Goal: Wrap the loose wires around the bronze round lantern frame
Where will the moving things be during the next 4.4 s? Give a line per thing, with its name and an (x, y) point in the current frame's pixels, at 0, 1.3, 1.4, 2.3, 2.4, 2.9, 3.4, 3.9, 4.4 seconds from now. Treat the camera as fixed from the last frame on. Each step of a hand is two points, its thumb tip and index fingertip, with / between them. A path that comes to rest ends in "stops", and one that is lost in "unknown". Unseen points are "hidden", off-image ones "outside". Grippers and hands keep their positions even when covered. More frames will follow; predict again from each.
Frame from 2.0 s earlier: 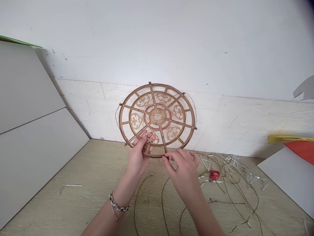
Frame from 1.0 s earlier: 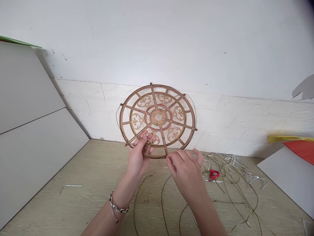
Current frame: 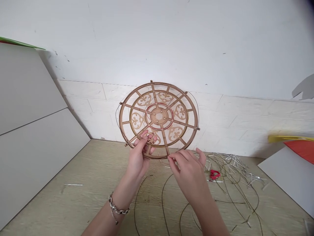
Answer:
bronze round lantern frame: (159, 118) (160, 119) (158, 118) (160, 124) stops
left hand: (148, 136)/(146, 132) (148, 136)/(146, 131) (146, 136)/(144, 130) (141, 135)/(143, 131) stops
right hand: (173, 155)/(170, 161) (172, 157)/(169, 162) (172, 157)/(167, 159) (212, 137)/(202, 149) (212, 137)/(205, 150) (200, 151)/(201, 147) (192, 149)/(193, 147) (191, 149)/(189, 151) (190, 149)/(188, 152)

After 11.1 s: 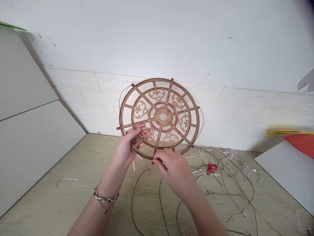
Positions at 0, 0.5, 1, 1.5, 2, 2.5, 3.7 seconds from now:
right hand: (156, 160)/(155, 162) (162, 161)/(156, 161) (158, 165)/(152, 163) (156, 168)/(151, 165) (156, 162)/(153, 162) (160, 157)/(157, 160) (159, 156)/(157, 159)

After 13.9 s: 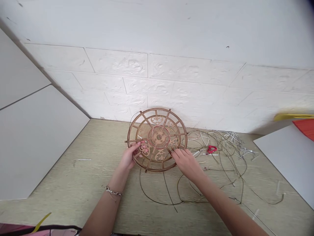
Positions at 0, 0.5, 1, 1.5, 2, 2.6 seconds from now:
right hand: (177, 156)/(174, 157) (174, 154)/(173, 155) (177, 160)/(173, 154) (177, 132)/(177, 133) (182, 132)/(180, 135) (183, 133)/(182, 136)

